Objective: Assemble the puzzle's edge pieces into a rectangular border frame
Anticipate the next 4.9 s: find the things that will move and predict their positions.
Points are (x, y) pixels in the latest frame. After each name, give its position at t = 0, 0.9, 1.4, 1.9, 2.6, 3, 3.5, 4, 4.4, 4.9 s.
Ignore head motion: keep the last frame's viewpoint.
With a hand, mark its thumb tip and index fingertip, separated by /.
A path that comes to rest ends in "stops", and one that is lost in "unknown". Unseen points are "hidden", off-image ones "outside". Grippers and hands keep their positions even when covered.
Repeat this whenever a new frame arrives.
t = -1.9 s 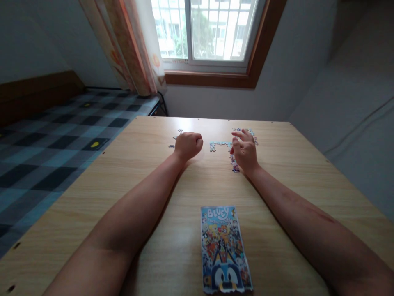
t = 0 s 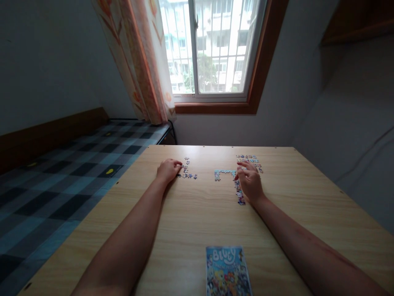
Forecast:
small jigsaw edge piece: (182, 167) (200, 157) (223, 178) (222, 177) (220, 181) stops
left hand: (181, 166)/(181, 165) (199, 158)/(199, 155) (220, 176)/(219, 176) (223, 178)/(221, 177) (211, 178)/(217, 173) (214, 180)/(218, 178) stops
right hand: (238, 168)/(235, 180) (234, 173)/(231, 177) (225, 180)/(224, 179) (224, 180)/(224, 181) (223, 181)/(221, 184) (220, 183)/(219, 185) (219, 183)/(218, 185) (220, 182)/(218, 185) (219, 184)/(218, 185) (229, 174)/(228, 176)

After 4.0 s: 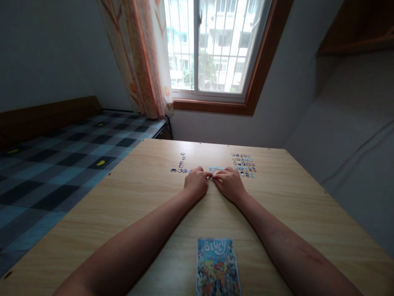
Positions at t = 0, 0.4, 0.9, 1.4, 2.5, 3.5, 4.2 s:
left hand: (206, 177)/(212, 175) (206, 177)/(212, 175) (208, 176)/(212, 174) (206, 178)/(212, 177) (206, 175)/(209, 174) (206, 175)/(201, 181) (208, 175)/(204, 184)
right hand: (214, 179)/(212, 181) (213, 180)/(212, 181) (223, 171)/(222, 173) (231, 168)/(228, 169) (237, 166)/(233, 165) (239, 166)/(236, 168) (241, 166)/(236, 166)

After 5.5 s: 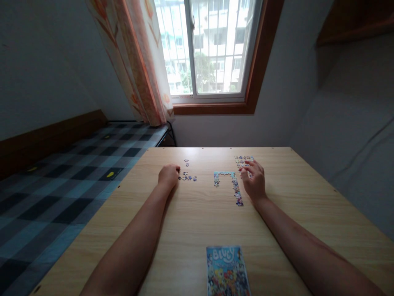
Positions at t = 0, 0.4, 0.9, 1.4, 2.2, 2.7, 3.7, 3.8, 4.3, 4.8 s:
small jigsaw edge piece: (180, 170) (177, 169) (179, 166) (219, 185) stops
left hand: (177, 170)/(181, 171) (178, 171)/(176, 172) (179, 168)/(178, 169) (217, 186)/(218, 187) (215, 186)/(218, 186) (216, 187)/(218, 189) (208, 180)/(204, 185) (207, 180)/(203, 185) (211, 178)/(203, 185) (197, 165)/(198, 181)
right hand: (244, 170)/(240, 172) (243, 170)/(240, 171) (242, 169)/(238, 171) (227, 182)/(223, 182) (221, 187)/(219, 188) (221, 188)/(219, 189) (236, 175)/(234, 175) stops

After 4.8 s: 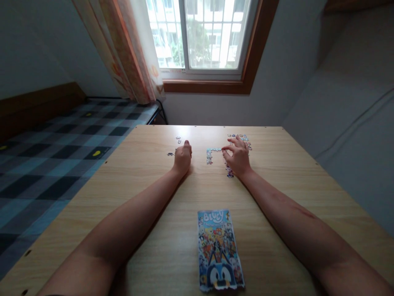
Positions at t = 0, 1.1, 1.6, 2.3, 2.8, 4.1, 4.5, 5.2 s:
small jigsaw edge piece: (178, 138) (178, 138) (176, 137) (173, 139) (191, 145) (208, 162) (207, 164) (207, 166)
left hand: (186, 139)/(188, 156) (157, 137)/(163, 143) (176, 138)/(176, 138) (176, 141)/(172, 140) (192, 145)/(190, 146) (197, 160)/(204, 156) (200, 165)/(208, 162) (202, 165)/(208, 163)
right hand: (224, 150)/(222, 151) (222, 152)/(220, 153) (222, 151)/(219, 152) (222, 153)/(219, 153) (216, 156)/(213, 156) (212, 161)/(210, 163) (210, 165)/(209, 168) (214, 159)/(212, 160)

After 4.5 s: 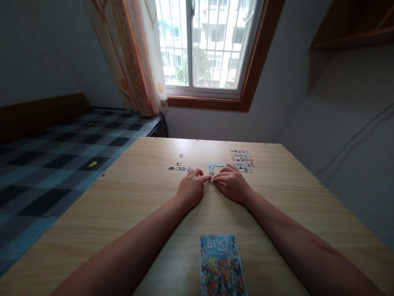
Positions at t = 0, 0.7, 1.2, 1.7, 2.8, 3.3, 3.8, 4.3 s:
left hand: (204, 182)/(212, 178) (205, 181)/(212, 179) (198, 180)/(208, 175) (193, 179)/(197, 181) (201, 182)/(212, 181) (201, 180)/(212, 177) (192, 177)/(196, 177) (190, 166)/(193, 176)
right hand: (214, 182)/(213, 185) (219, 175)/(216, 176) (224, 171)/(221, 172) (225, 169)/(222, 171) (227, 175)/(219, 174) (229, 174)/(223, 175) (234, 173)/(227, 176) (233, 172)/(227, 177)

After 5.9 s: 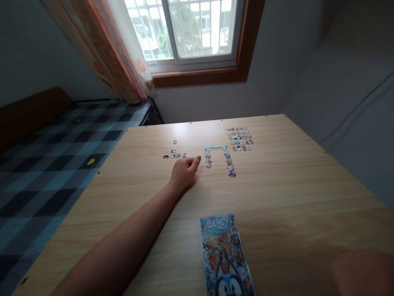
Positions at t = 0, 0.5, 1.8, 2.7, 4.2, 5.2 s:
small jigsaw edge piece: (175, 142) (175, 142) (175, 142) (175, 142) (173, 142) (212, 180)
left hand: (198, 158)/(192, 172) (198, 156)/(193, 171) (204, 166)/(198, 178) (205, 170)/(200, 181) (173, 145)/(173, 143) (211, 180)/(209, 179)

